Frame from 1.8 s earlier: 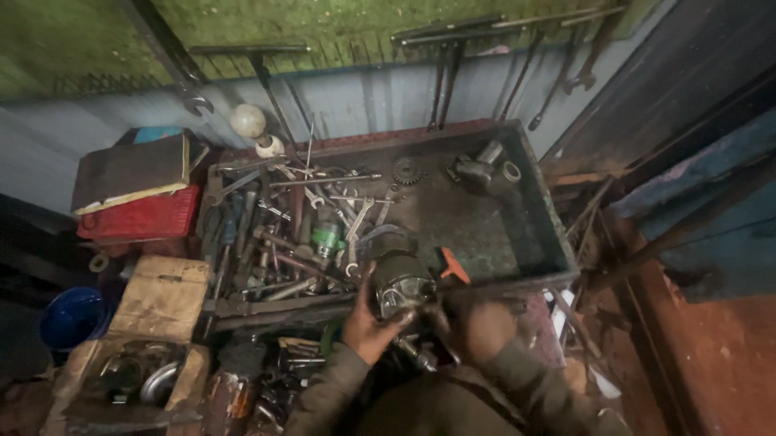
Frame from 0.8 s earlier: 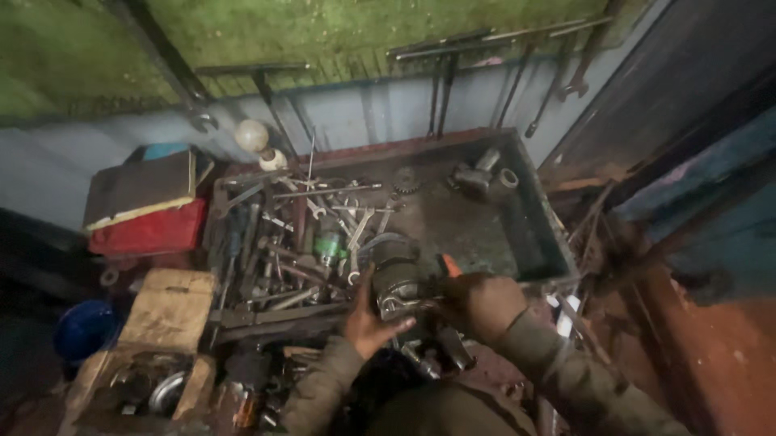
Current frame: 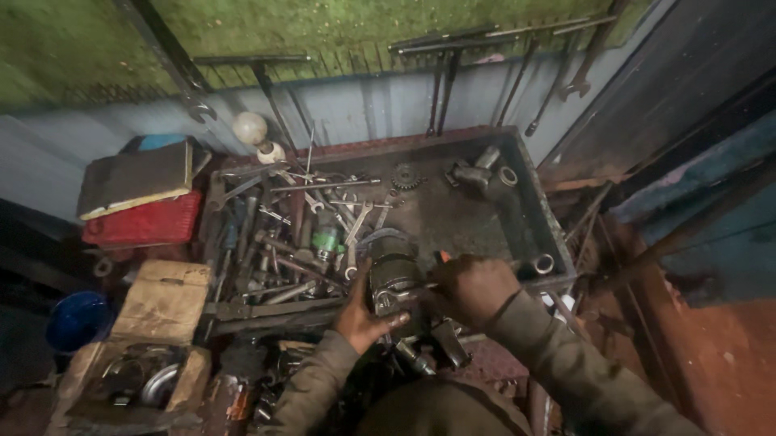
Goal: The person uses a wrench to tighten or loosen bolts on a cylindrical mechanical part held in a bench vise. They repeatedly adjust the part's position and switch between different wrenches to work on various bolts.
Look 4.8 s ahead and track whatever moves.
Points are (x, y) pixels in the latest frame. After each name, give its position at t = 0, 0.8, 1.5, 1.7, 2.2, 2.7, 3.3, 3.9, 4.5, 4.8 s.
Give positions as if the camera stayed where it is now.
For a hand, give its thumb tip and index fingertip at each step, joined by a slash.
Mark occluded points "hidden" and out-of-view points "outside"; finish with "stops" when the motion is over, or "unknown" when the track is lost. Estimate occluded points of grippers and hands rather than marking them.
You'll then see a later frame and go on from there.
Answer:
cylindrical metal mechanical part: (395, 281) (396, 274) (409, 276) (408, 277) (398, 277) (400, 277) (411, 267) (422, 272) (428, 279) (416, 273)
long double-ended ring wrench: (466, 281) (456, 310) (487, 297) (487, 298) (473, 277) (475, 280) (498, 305) (496, 311) (497, 312) (491, 306)
left hand: (405, 321)/(367, 256) (405, 314)/(365, 252) (401, 306)/(382, 278) (402, 307)/(382, 278) (396, 315)/(382, 287) (402, 314)/(388, 292) (425, 300)/(397, 270) (421, 300)/(404, 274) (423, 303)/(404, 274) (418, 299)/(388, 262)
right hand: (429, 299)/(441, 291) (426, 307)/(436, 304) (459, 289)/(463, 288) (459, 292)/(465, 289) (427, 288)/(456, 282) (434, 288)/(459, 286) (480, 293)/(485, 290) (474, 296)/(486, 298) (473, 301)/(486, 302) (473, 298)/(482, 295)

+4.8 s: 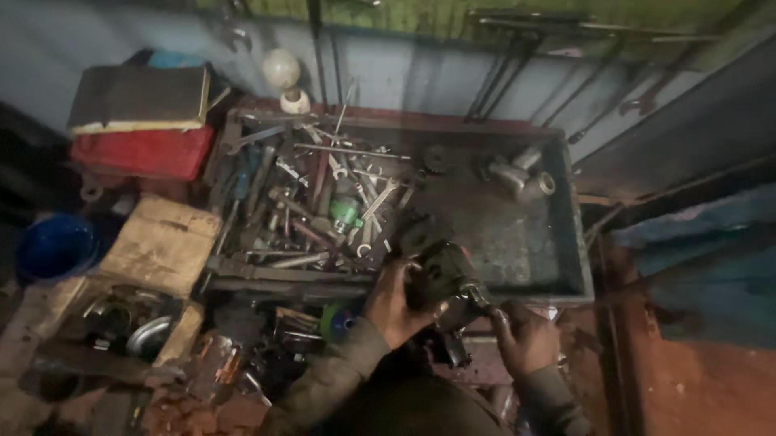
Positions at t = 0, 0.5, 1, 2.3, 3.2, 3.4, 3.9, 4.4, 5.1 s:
cylindrical metal mechanical part: (444, 277) (435, 270) (451, 271) (459, 277) (458, 288) (472, 295) (472, 273) (476, 288) (500, 267)
long double-ended ring wrench: (509, 325) (510, 333) (517, 333) (527, 327) (538, 285) (540, 285) (546, 285) (561, 254) (609, 326)
left hand: (441, 304)/(416, 259) (440, 313)/(429, 283) (441, 308)/(438, 279) (440, 303)/(432, 274) (458, 347)/(425, 261) (474, 367)/(460, 267) (452, 296)/(480, 253) (459, 324)/(481, 258) (480, 272)/(500, 231)
right hand: (494, 313)/(501, 311) (498, 318)/(500, 307) (493, 317)/(498, 311) (495, 321)/(501, 316) (502, 294)/(513, 282) (503, 298)/(526, 289) (521, 298)/(516, 285) (555, 239)/(557, 231) (591, 323)/(594, 312)

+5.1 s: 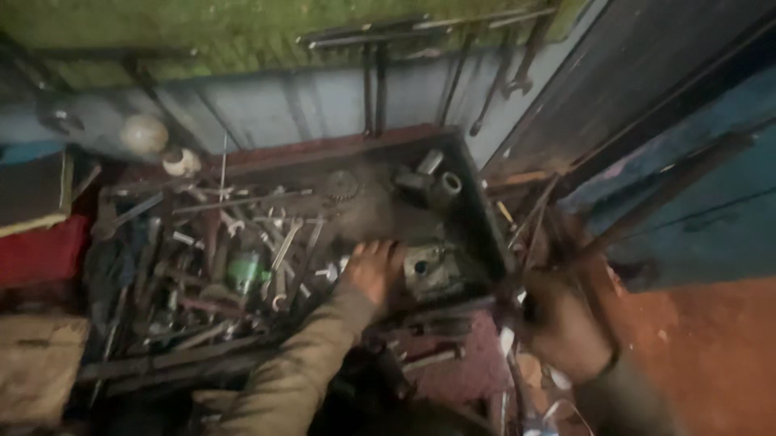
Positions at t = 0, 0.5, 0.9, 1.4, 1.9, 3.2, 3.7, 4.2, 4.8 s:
cylindrical metal mechanical part: (420, 271) (419, 254) (418, 254) (406, 259) (407, 272) (394, 283) (400, 301) (403, 293) (417, 289)
long double-ended ring wrench: (515, 309) (479, 300) (499, 299) (472, 263) (480, 258) (480, 258) (480, 258) (480, 258) (485, 263)
left hand: (403, 283)/(408, 235) (415, 291)/(416, 229) (414, 291)/(414, 231) (393, 274)/(408, 235) (402, 314)/(401, 247) (388, 315)/(391, 252) (387, 317)/(412, 269) (385, 302)/(405, 262) (407, 297)/(419, 254)
right hand: (499, 311)/(499, 297) (490, 329)/(491, 304) (504, 324)/(513, 299) (439, 250)/(455, 232) (442, 268)/(443, 268) (429, 299)/(419, 287) (429, 316)/(430, 292) (442, 312)/(436, 294) (496, 303)/(510, 286)

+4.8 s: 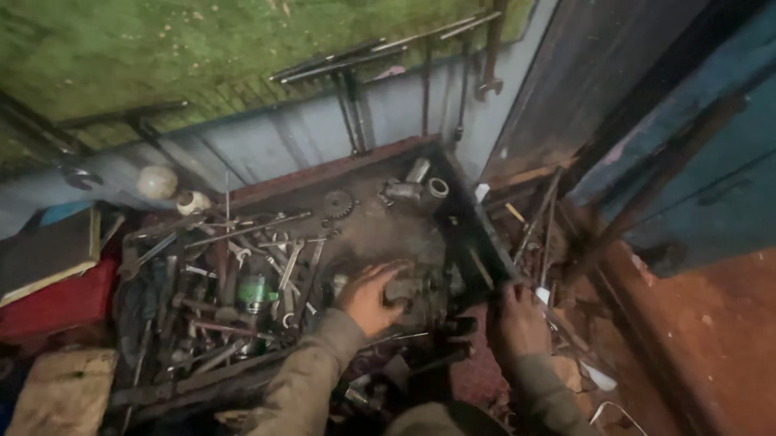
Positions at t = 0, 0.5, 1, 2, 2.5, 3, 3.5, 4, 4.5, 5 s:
cylindrical metal mechanical part: (410, 294) (422, 271) (421, 262) (421, 264) (417, 269) (413, 280) (419, 275) (407, 284) (375, 260) (366, 266)
long double-ended ring wrench: (480, 265) (520, 289) (540, 214) (492, 267) (475, 310) (500, 306) (489, 307) (464, 298) (419, 261) (404, 260)
left hand: (402, 303)/(408, 261) (415, 281)/(406, 247) (407, 304)/(407, 241) (420, 293)/(414, 239) (418, 299)/(411, 247) (422, 273)/(414, 245) (422, 268)/(409, 252) (423, 282)/(418, 260) (360, 289)/(347, 243) (355, 299)/(340, 248)
right hand: (493, 301)/(503, 283) (506, 294)/(520, 292) (529, 211)/(535, 199) (480, 283)/(488, 280) (468, 312)/(469, 289) (491, 297)/(490, 289) (481, 301)/(479, 292) (451, 295)/(457, 275) (386, 279)/(406, 239) (361, 292)/(394, 247)

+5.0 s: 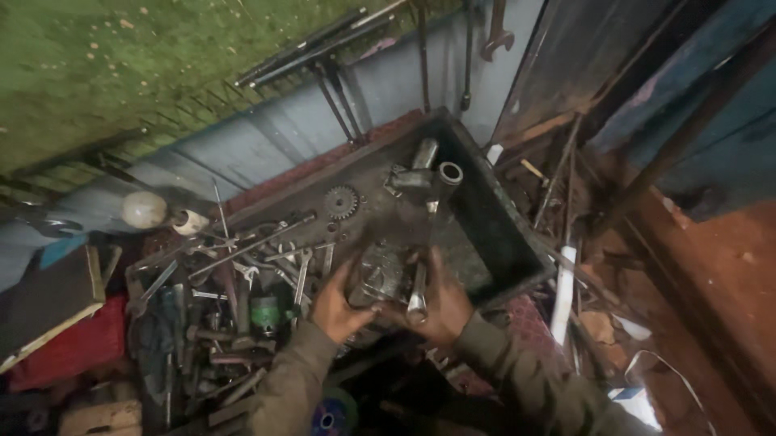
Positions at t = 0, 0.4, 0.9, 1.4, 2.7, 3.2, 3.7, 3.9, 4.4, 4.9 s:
cylindrical metal mechanical part: (383, 274) (371, 289) (353, 307) (358, 344) (362, 360) (354, 378) (351, 372) (356, 381) (373, 376) (351, 365)
long double-ended ring wrench: (424, 260) (414, 282) (402, 277) (411, 320) (500, 391) outside (496, 355) (435, 297) (285, 306) (322, 296)
left hand: (376, 307)/(352, 253) (354, 317)/(336, 275) (338, 343)/(316, 298) (360, 383)/(318, 327) (392, 400)/(325, 339) (378, 407)/(311, 360) (390, 417)/(315, 344) (398, 415)/(311, 349) (400, 385)/(342, 339) (389, 395)/(319, 337)
right hand: (381, 310)/(413, 254) (360, 320)/(392, 271) (357, 350)/(383, 285) (372, 409)/(386, 331) (515, 410)/(464, 381) outside/(443, 419) (594, 345)/(597, 306) (484, 232)/(467, 220) (277, 330)/(253, 270) (292, 279)/(284, 261)

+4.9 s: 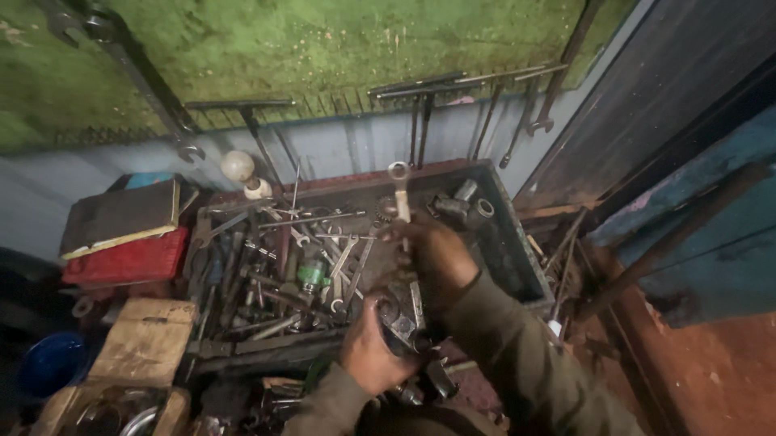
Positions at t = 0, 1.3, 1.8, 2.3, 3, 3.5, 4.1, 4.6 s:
cylindrical metal mechanical part: (403, 320) (410, 311) (408, 310) (407, 309) (416, 303) (412, 304) (407, 331) (411, 307)
long double-ended ring wrench: (409, 252) (453, 265) (472, 290) (477, 297) (475, 342) (481, 303) (297, 295) (358, 183)
left hand: (426, 351)/(383, 290) (395, 314)/(384, 299) (412, 330)/(384, 284) (438, 342)/(384, 274) (437, 333)/(382, 273) (440, 335)/(377, 276) (430, 347)/(378, 301) (434, 339)/(379, 292)
right hand: (395, 231)/(388, 219) (483, 237)/(474, 252) (503, 275)/(490, 282) (499, 311)/(495, 286) (501, 349)/(481, 373) (515, 301)/(491, 319) (287, 300)/(290, 298) (373, 189)/(360, 182)

